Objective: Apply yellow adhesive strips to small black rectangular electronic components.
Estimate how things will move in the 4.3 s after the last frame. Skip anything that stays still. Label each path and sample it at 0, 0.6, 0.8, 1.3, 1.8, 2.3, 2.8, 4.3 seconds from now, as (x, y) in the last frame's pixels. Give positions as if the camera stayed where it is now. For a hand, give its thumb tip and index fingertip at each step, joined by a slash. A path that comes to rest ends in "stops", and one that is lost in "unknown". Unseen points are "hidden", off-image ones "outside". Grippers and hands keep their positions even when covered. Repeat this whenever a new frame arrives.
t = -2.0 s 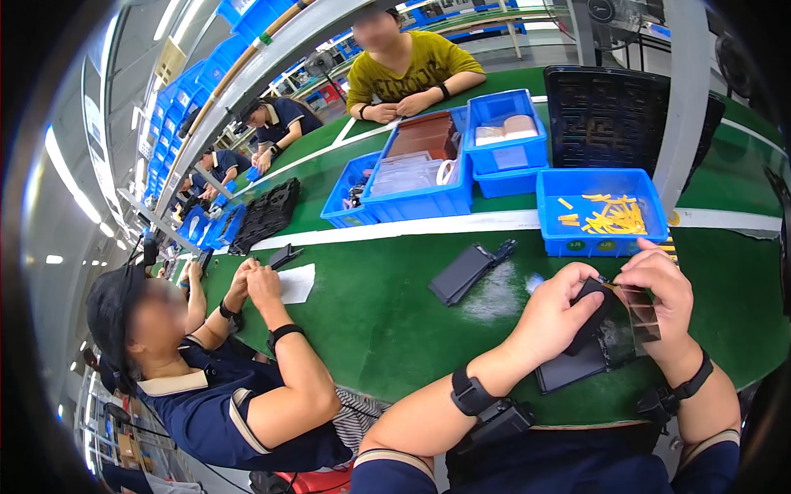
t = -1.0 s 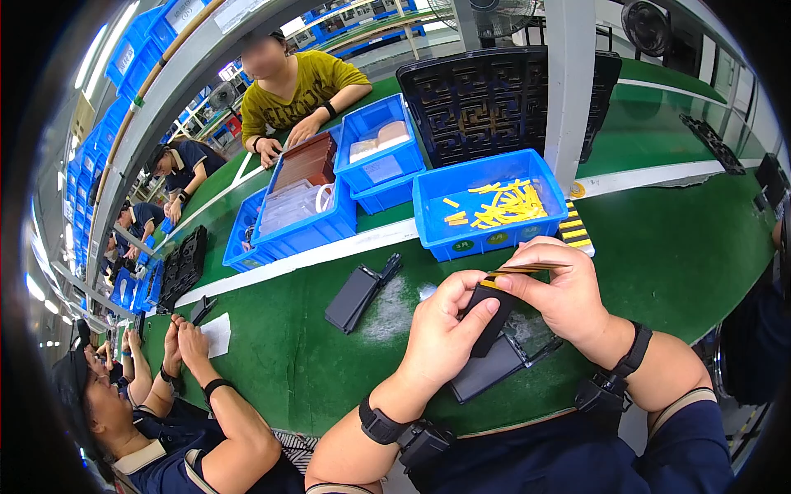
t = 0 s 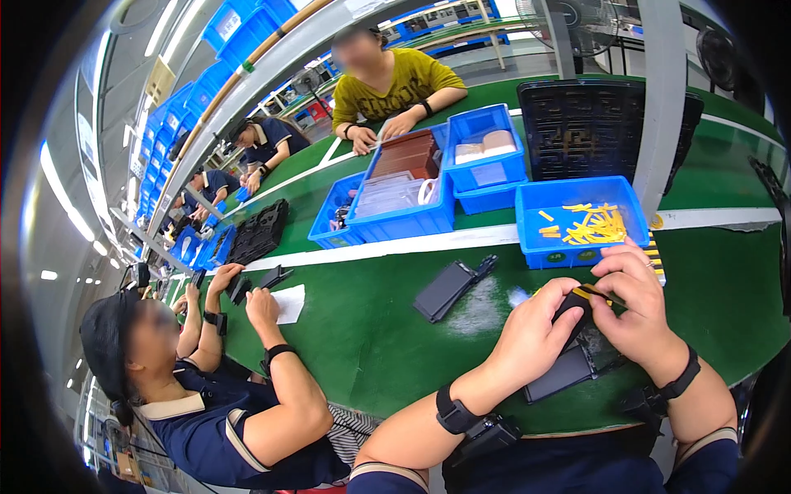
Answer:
clear sheet of yellow and black adhesive strips: (606, 296) (593, 326) (594, 324) (600, 321) (593, 322) (616, 305) (591, 345) (607, 329)
right hand: (597, 300)/(604, 293) (608, 296)/(606, 290) (609, 297)/(607, 291) (608, 296)/(609, 291) (618, 291)/(612, 281) (609, 290)/(613, 287) (588, 314)/(591, 312) (606, 304)/(606, 288)

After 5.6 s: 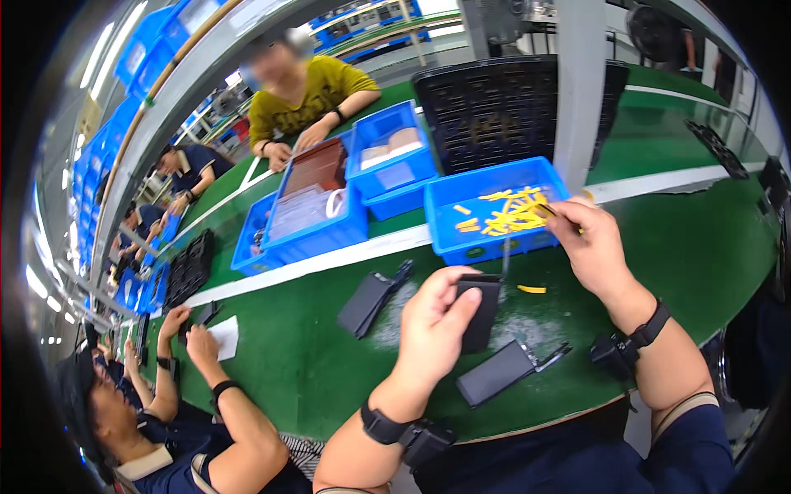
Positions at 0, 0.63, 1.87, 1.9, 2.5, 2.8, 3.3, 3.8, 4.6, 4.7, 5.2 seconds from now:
clear sheet of yellow and black adhesive strips: (556, 216) (542, 226) (540, 226) (540, 226) (533, 228) (508, 255) (549, 232) (524, 271) (528, 292) stops
black rectangular component with flex cable: (477, 312) (484, 314) (489, 320) (489, 320) (377, 284) (365, 299) stops
black rectangular component with flex cable: (494, 373) (494, 373) (494, 373) (494, 373) (494, 373) (494, 373) (494, 373) (513, 353) (500, 324) (499, 324) (491, 322)
left hand: (483, 292)/(484, 272) (480, 297)/(482, 281) (486, 302)/(488, 285) (486, 302)/(488, 286) (364, 263)/(366, 251) (482, 295)/(476, 264) (463, 302)/(463, 291) (515, 368)/(503, 331) (502, 310)/(501, 287) (502, 310)/(501, 287) (494, 308)/(487, 284)
right hand: (559, 231)/(557, 213) (543, 257)/(538, 189) (530, 250)/(522, 256) (530, 251)/(523, 256) (532, 261)/(518, 242) (518, 290)/(501, 239) (541, 245)/(546, 195) (514, 283)/(514, 265) (517, 290)/(516, 280) (518, 292)/(515, 281) (515, 294)/(525, 284)

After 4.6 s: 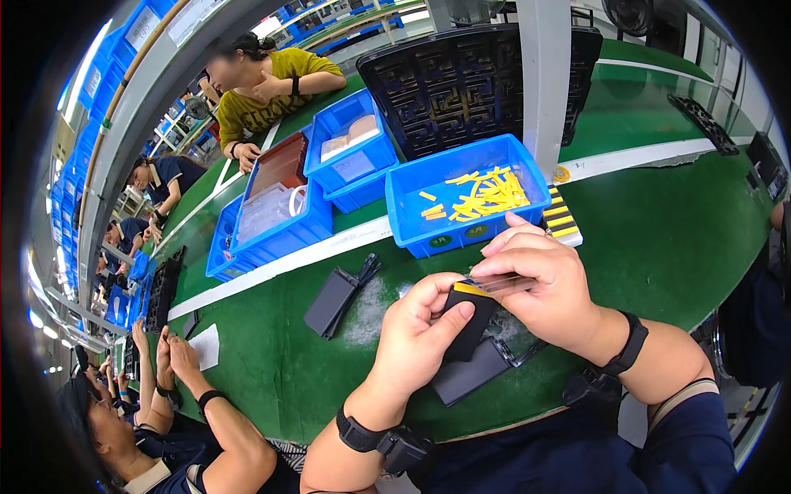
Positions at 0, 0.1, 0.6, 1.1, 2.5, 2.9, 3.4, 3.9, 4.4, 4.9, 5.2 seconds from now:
clear sheet of yellow and black adhesive strips: (497, 285) (497, 285) (492, 283) (518, 286) (504, 279) (500, 270) (499, 270) (519, 207) (516, 194) (502, 205) (498, 211)
black rectangular component with flex cable: (466, 322) (466, 322) (456, 321) (457, 316) (458, 314) (458, 312) (460, 304) (438, 312) (453, 314) stops
left hand: (471, 306)/(469, 280) (471, 306)/(469, 280) (462, 304)/(453, 279) (459, 301)/(455, 280) (459, 297)/(450, 272) (460, 296)/(449, 272) (473, 297)/(460, 270) (430, 278)/(438, 267) (440, 286)/(446, 277) stops
right hand: (485, 283)/(482, 273) (486, 285)/(481, 274) (483, 288)/(492, 277) (497, 280)/(501, 278) (493, 276)/(499, 268) (489, 279)/(493, 269) (492, 277)/(497, 268) (510, 229)/(500, 199) (503, 242)/(495, 218) (496, 238)/(484, 229) (495, 236)/(485, 238)

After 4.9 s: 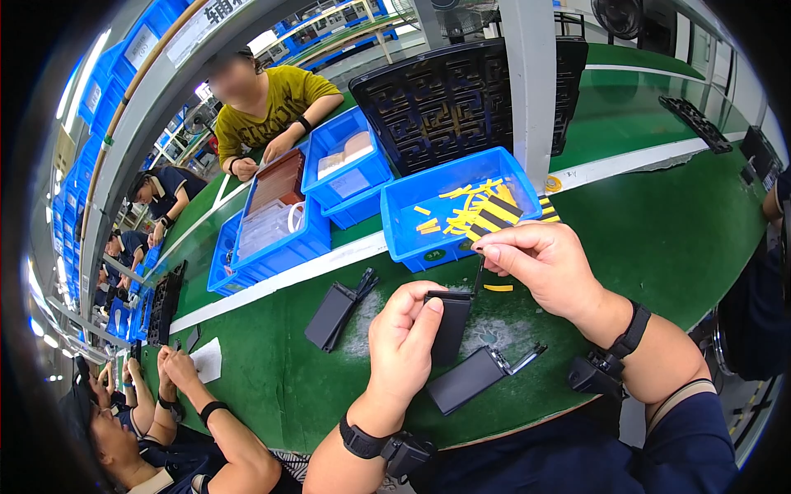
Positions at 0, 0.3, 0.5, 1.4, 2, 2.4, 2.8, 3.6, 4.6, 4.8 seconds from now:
clear sheet of yellow and black adhesive strips: (493, 219) (489, 224) (488, 226) (464, 270) (480, 264) (481, 280) (478, 291) (481, 286) (507, 280) (463, 325)
black rectangular component with flex cable: (447, 326) (450, 326) (451, 326) (329, 316) stops
black rectangular component with flex cable: (465, 379) (465, 379) (465, 379) (465, 379) (465, 379) (472, 348) (456, 331) (456, 333) (449, 326) (445, 314)
left hand: (435, 300)/(441, 290) (439, 299)/(444, 288) (442, 298)/(447, 288) (437, 300)/(431, 268) (417, 303)/(404, 283) (482, 360)/(470, 338) (465, 318)/(461, 300) (469, 320)/(463, 300) (453, 311)/(450, 296) (452, 303)/(450, 287)
right hand: (488, 250)/(476, 243) (486, 249)/(478, 251) (489, 250)/(480, 253) (475, 298)/(463, 215) (489, 263)/(488, 248) (479, 292)/(472, 274) (483, 288)/(483, 278) (477, 297)/(474, 263) (492, 276)/(489, 269) (478, 322)/(471, 313)

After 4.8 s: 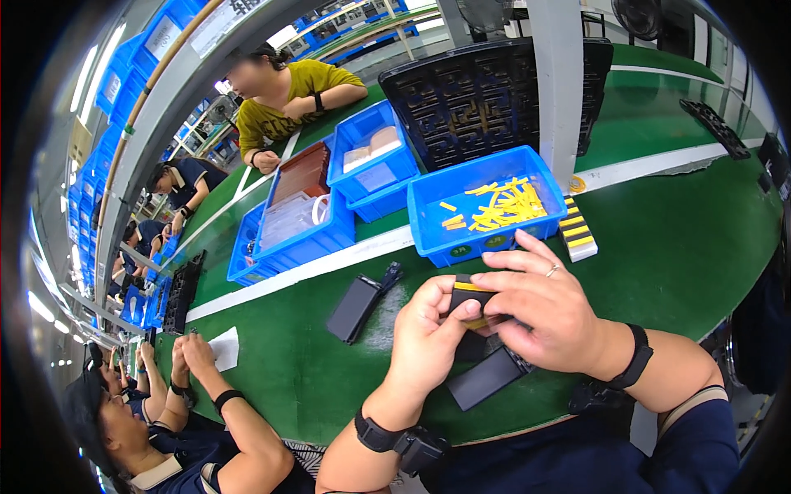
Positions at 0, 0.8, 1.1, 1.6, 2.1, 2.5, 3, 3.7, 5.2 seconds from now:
clear sheet of yellow and black adhesive strips: (484, 321) (506, 276) (508, 279) (500, 270) (508, 276) (511, 280) (548, 217) (539, 213) (486, 292)
black rectangular component with flex cable: (470, 309) (464, 316) (468, 318) (470, 318) (471, 319) (474, 315) (461, 309) (472, 315) (350, 308)
left hand: (474, 299)/(473, 282) (465, 299)/(458, 277) (472, 303)/(463, 280) (473, 300)/(465, 278) (472, 301)/(467, 278) (478, 303)/(470, 282) (464, 291)/(459, 275) (471, 305)/(467, 289) (463, 304)/(460, 275)
right hand: (499, 318)/(494, 309) (509, 277)/(509, 270) (506, 282)/(506, 275) (509, 274)/(509, 264) (507, 281)/(507, 273) (506, 284)/(510, 275) (544, 208)/(545, 205) (515, 247)/(505, 233) (498, 300)/(472, 238)

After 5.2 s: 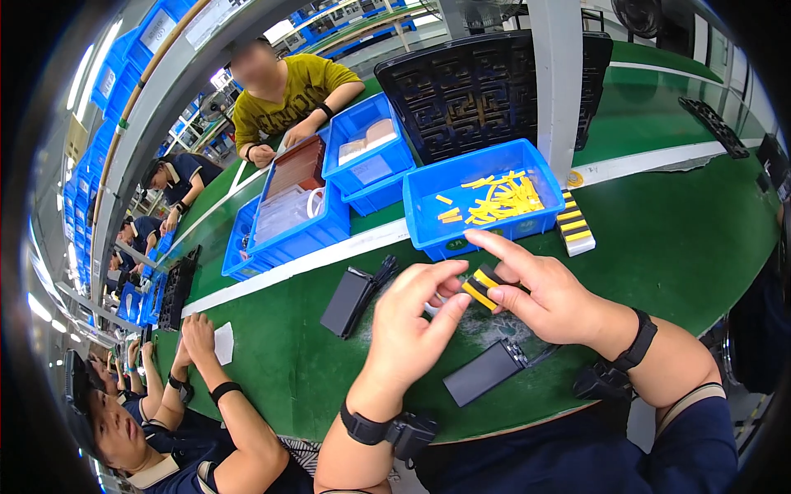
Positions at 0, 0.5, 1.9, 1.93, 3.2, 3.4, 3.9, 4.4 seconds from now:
clear sheet of yellow and black adhesive strips: (486, 287) (498, 265) (492, 287) (493, 287) (470, 292) (472, 304) (505, 277) (499, 273)
black rectangular component with flex cable: (481, 373) (481, 373) (480, 326) (480, 326) (463, 313) (464, 313) stops
left hand: (462, 299)/(459, 269) (449, 300)/(442, 278) (486, 311)/(481, 293) (487, 312)/(482, 293) (470, 301)/(459, 273) (480, 307)/(472, 256) (462, 291)/(462, 269) (469, 294)/(466, 272)
right hand: (498, 295)/(471, 232) (505, 265)/(501, 256) (501, 287)/(497, 280) (501, 289)/(497, 281) (500, 296)/(497, 288) (498, 304)/(495, 299) (509, 270)/(510, 267) (506, 280)/(508, 269)

